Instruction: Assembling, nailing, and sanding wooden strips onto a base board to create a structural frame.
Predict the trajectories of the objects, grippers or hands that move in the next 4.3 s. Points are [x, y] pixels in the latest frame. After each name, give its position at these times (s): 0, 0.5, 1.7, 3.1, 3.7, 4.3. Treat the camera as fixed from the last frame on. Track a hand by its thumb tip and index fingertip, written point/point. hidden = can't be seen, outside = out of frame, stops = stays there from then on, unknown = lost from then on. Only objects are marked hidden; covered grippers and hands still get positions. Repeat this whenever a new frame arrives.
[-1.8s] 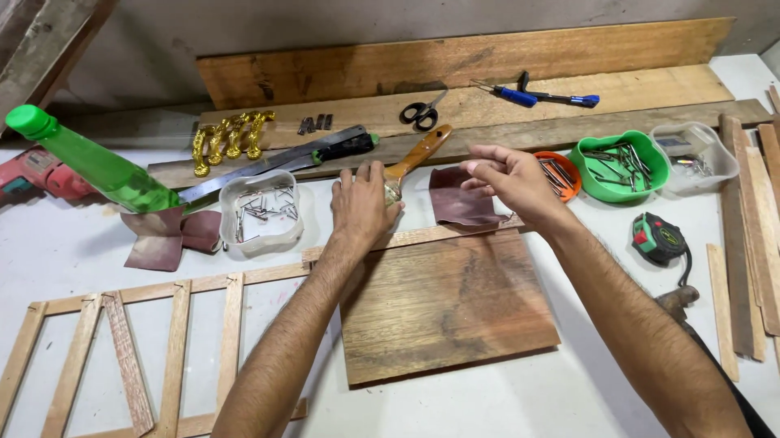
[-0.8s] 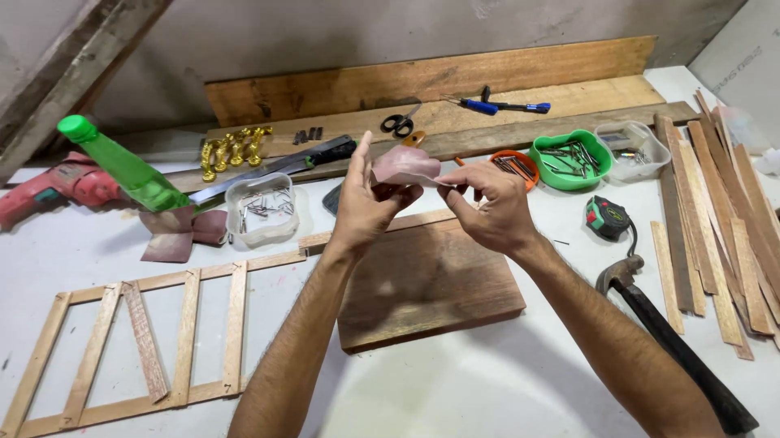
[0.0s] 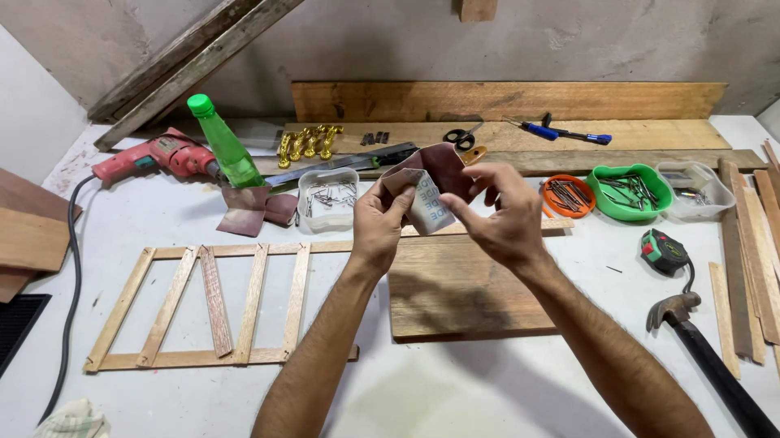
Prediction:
maroon sandpaper sheet with pale backing: [428, 186] [413, 205] [420, 221] [431, 237] [430, 252] [438, 217]
left hand: [411, 188]/[417, 175] [409, 202]/[405, 193] [431, 220]/[412, 208] [428, 223]/[417, 229] [419, 231]/[397, 244] [442, 235]/[444, 229]
right hand: [446, 204]/[456, 180] [434, 214]/[423, 214] [434, 242]/[434, 225] [432, 236]/[432, 236] [452, 223]/[442, 236] [485, 193]/[467, 220]

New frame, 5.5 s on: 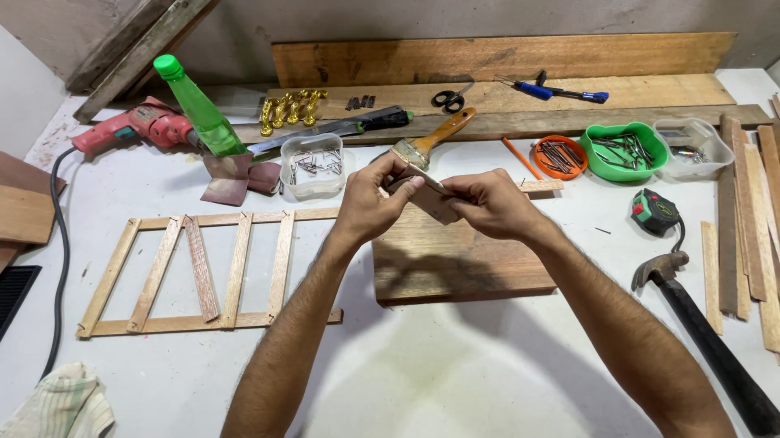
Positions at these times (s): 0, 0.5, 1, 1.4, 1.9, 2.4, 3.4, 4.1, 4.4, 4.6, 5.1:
maroon sandpaper sheet with pale backing: [428, 195] [461, 200] [451, 204] [412, 205] [465, 198] [442, 200] [479, 197] [410, 205] [410, 204] [410, 204] [445, 207]
left hand: [420, 183]/[412, 179] [444, 208]/[453, 198] [441, 223]/[443, 208] [403, 231]/[409, 209] [454, 230]/[464, 204] [445, 231]/[438, 207] [485, 232]/[477, 203] [412, 242]/[405, 216] [411, 242]/[405, 217] [412, 241]/[406, 216] [445, 240]/[441, 216]
right hand: [444, 202]/[432, 189] [488, 202]/[464, 194] [471, 221]/[458, 202] [435, 221]/[419, 205] [493, 221]/[474, 199] [473, 218]/[448, 197] [504, 217]/[488, 198] [430, 229]/[415, 205] [428, 230]/[414, 206] [430, 230]/[416, 206] [469, 230]/[452, 209]

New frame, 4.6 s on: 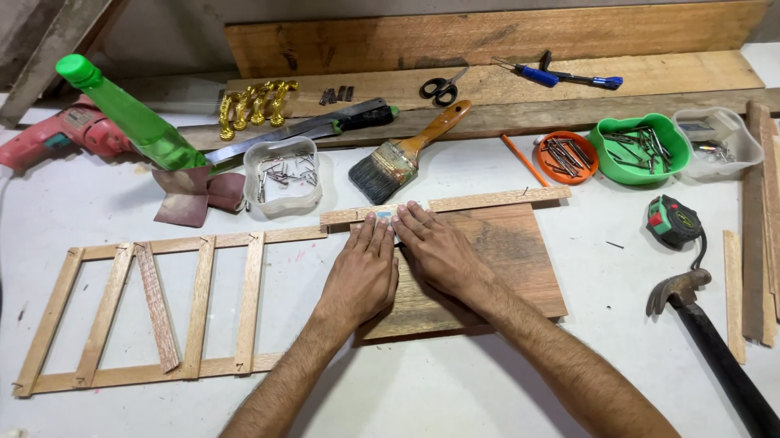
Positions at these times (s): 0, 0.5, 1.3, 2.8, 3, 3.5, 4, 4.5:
maroon sandpaper sheet with pale backing: [389, 218] [431, 218] [474, 245] [605, 234] stops
left hand: [393, 260]/[386, 228] [431, 256]/[426, 227] [475, 254]/[461, 251] [594, 216]/[575, 211] [596, 217]/[580, 200] [520, 211]/[508, 202] [388, 213]/[387, 204] [394, 217]/[391, 209]
right hand: [413, 243]/[397, 216] [459, 243]/[439, 218] [493, 252]/[479, 237] [631, 227]/[645, 240] [621, 232]/[646, 240] [576, 211]/[586, 206] [466, 211]/[464, 194] [473, 215]/[472, 201]

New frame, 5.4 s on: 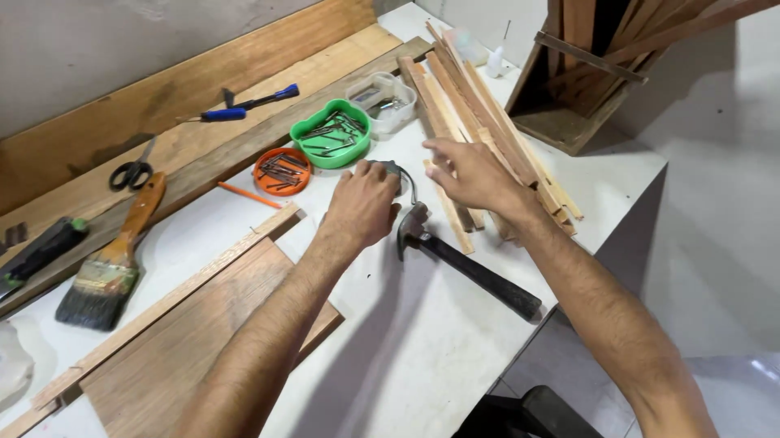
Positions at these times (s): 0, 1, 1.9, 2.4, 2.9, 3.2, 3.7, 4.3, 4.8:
long pale wooden strip: hidden [470, 121] [462, 73] [464, 139] [464, 139] [464, 139] hidden hidden hidden
left hand: [395, 210]/[389, 189] [460, 181]/[452, 161] [441, 128]/[441, 146] [479, 182]/[470, 151] [476, 195]/[465, 177] [475, 194]/[465, 174] [475, 195]/[469, 167] stops
right hand: [424, 179]/[415, 147] [495, 167]/[493, 159] [482, 165]/[481, 154] [501, 177]/[500, 174] [511, 178]/[517, 163] [516, 167]/[523, 158] [508, 183]/[513, 177] [503, 182]/[511, 174] [496, 167]/[511, 153]

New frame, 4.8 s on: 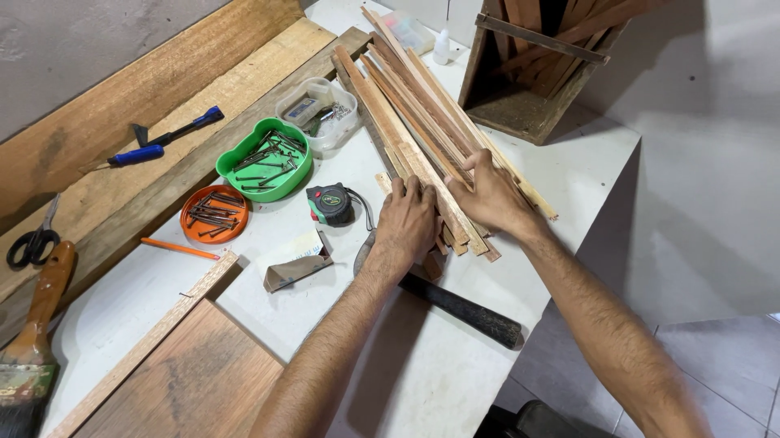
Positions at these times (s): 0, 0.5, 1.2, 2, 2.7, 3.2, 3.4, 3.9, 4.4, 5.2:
long reddish wooden strip: hidden [426, 136] [416, 131] outside outside outside outside outside outside [132, 426]
left hand: [437, 221]/[426, 187] [439, 218]/[426, 188] [426, 191]/[406, 152] outside unknown
right hand: [457, 186]/[472, 168] [461, 182]/[470, 182] [461, 183]/[471, 206] [204, 350]/[210, 319] outside outside outside [100, 379]/[144, 382] [188, 387]/[171, 369] [186, 383]/[175, 374]

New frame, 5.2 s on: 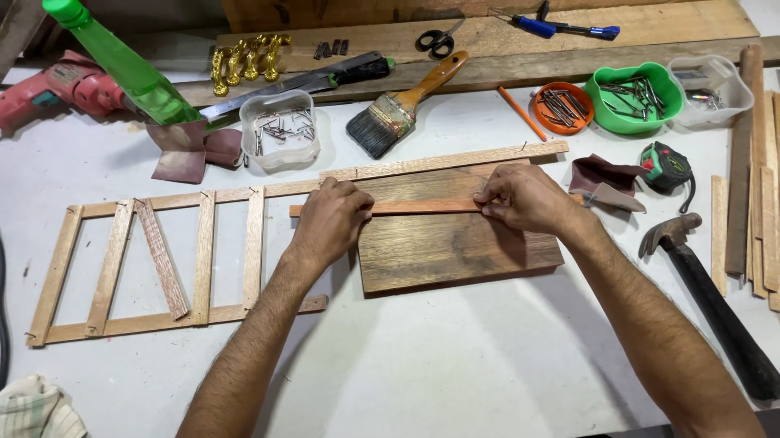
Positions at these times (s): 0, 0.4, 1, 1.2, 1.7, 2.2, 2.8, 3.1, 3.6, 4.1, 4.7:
long reddish wooden strip: [433, 207] [434, 200] [431, 195] [429, 195] [382, 138] [386, 120] [476, 178] [482, 188] [492, 197] stops
left hand: [370, 216]/[366, 205] [365, 206]/[362, 199] [373, 203]/[358, 199] [375, 212]/[357, 196] [325, 104]/[307, 99] [369, 108]/[318, 76] [479, 159]/[457, 131] [488, 182]/[471, 163] [496, 196]/[488, 161] [487, 203]/[479, 157] [489, 209]/[478, 177]
right hand: [483, 211]/[478, 199] [490, 205]/[480, 193] [490, 203]/[486, 190] [490, 203]/[485, 188] [474, 172]/[457, 180] [442, 172]/[432, 189] [480, 204]/[476, 189] [492, 213]/[492, 190] [490, 218]/[497, 179] [484, 221]/[490, 184] [483, 226]/[489, 210]

